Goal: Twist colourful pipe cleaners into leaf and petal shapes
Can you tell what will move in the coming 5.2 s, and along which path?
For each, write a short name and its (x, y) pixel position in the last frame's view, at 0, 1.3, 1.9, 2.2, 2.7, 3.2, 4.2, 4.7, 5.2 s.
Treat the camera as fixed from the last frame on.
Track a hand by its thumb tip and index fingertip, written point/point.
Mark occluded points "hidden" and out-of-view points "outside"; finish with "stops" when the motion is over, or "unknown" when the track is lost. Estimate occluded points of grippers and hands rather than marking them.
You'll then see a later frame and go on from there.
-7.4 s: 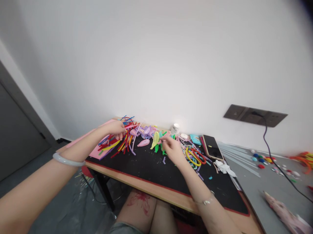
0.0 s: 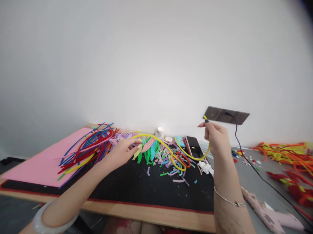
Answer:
yellow pipe cleaner: hidden (159, 164) (161, 162) (161, 162) (162, 161) (162, 150) (161, 150) stops
left hand: (141, 146)/(143, 145) (160, 156)/(160, 164) (163, 168)/(157, 172) (161, 171)/(158, 174) (164, 167)/(160, 169) (156, 152)/(153, 147) (150, 150)/(151, 146) (150, 149)/(150, 150) (150, 147)/(148, 150)

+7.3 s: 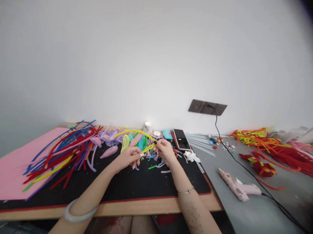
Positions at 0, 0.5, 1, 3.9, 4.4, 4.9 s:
yellow pipe cleaner: (149, 148) (149, 151) (198, 148) (161, 142) (159, 133) (143, 127)
translucent glue stick: hidden hidden hidden (127, 152) (128, 135) (133, 138)
left hand: (145, 154)/(140, 158) (145, 155)/(140, 158) (145, 150)/(142, 154) (139, 130)/(134, 138) (135, 132)/(128, 138) (141, 124)/(139, 134)
right hand: (155, 142)/(157, 146) (153, 145)/(154, 146) (190, 134)/(190, 136) (158, 124)/(160, 129) (182, 116)/(181, 121) (147, 130)/(143, 131)

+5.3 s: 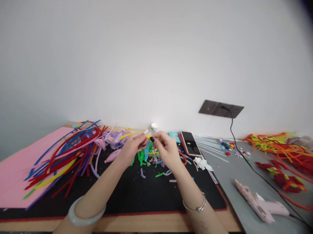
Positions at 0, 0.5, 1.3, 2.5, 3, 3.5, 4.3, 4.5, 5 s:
yellow pipe cleaner: (150, 136) (156, 142) (155, 150) (154, 150) (152, 137) (152, 139) stops
translucent glue stick: (147, 150) (148, 146) hidden hidden hidden (147, 154) (146, 159) (147, 160) (152, 159)
left hand: (149, 131)/(141, 145) (153, 134)/(147, 150) (151, 138)/(156, 140) (149, 141)/(149, 146) (150, 139)/(152, 139) (151, 140)/(155, 141) (153, 141)/(158, 139) (156, 142)/(157, 139) (152, 137)/(154, 140)
right hand: (154, 139)/(151, 140) (154, 141)/(151, 137) (154, 140)/(156, 143) (157, 140)/(156, 145) (156, 139)/(154, 141) (155, 140)/(156, 139) (156, 140)/(157, 140) (155, 141)/(157, 142) (154, 142)/(156, 143)

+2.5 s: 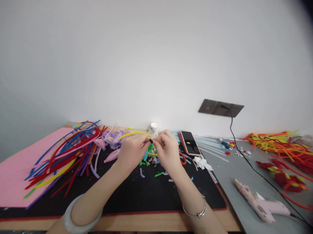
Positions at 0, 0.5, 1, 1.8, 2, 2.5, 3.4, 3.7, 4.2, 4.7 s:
yellow pipe cleaner: (153, 150) (150, 137) (151, 139) (152, 139) (152, 139) (151, 140) (150, 140) (150, 139) stops
translucent glue stick: hidden hidden (145, 153) (145, 158) (145, 159) (150, 159) (137, 165) (137, 164) (137, 167) (137, 169)
left hand: (147, 140)/(148, 145) (149, 139)/(151, 138) (150, 140)/(153, 140) (152, 140)/(156, 139) (154, 141)/(156, 138) (150, 136)/(153, 140) (151, 136)/(154, 139) (151, 135)/(154, 138) (152, 134)/(152, 135) (154, 135)/(151, 141)

